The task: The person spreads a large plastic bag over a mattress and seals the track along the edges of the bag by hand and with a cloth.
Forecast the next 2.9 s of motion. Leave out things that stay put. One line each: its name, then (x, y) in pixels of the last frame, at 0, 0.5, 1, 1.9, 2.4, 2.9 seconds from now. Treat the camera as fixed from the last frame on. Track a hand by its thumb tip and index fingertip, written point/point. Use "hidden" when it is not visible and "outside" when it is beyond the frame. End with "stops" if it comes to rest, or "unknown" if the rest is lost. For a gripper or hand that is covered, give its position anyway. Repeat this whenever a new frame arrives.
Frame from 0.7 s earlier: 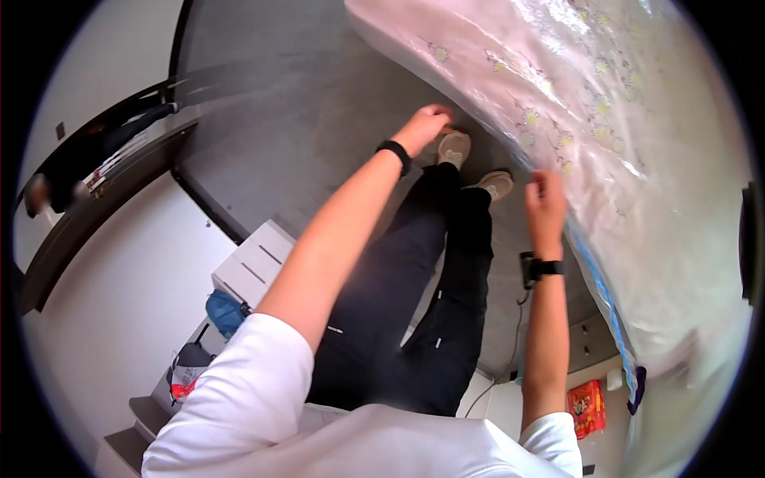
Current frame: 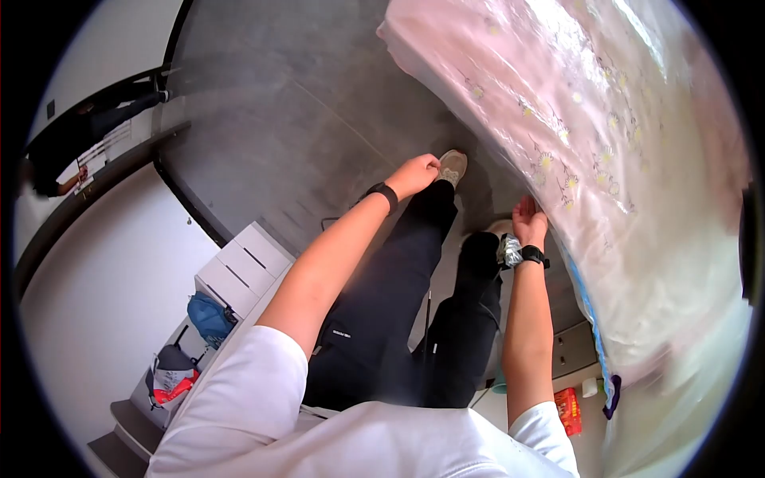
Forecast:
purple cloth: (613, 396) (613, 396) (613, 396) (613, 396) (611, 401) (598, 441)
left hand: (436, 170)/(438, 166) (525, 156)/(516, 157) (579, 351)/(571, 347) (617, 339)/(612, 339) (589, 405)/(587, 401) (581, 441)/(580, 435)
right hand: (539, 200)/(535, 195) (520, 243)/(515, 239) (567, 372)/(566, 368) (609, 422)/(606, 419) (609, 411)/(606, 409) (597, 448)/(592, 450)

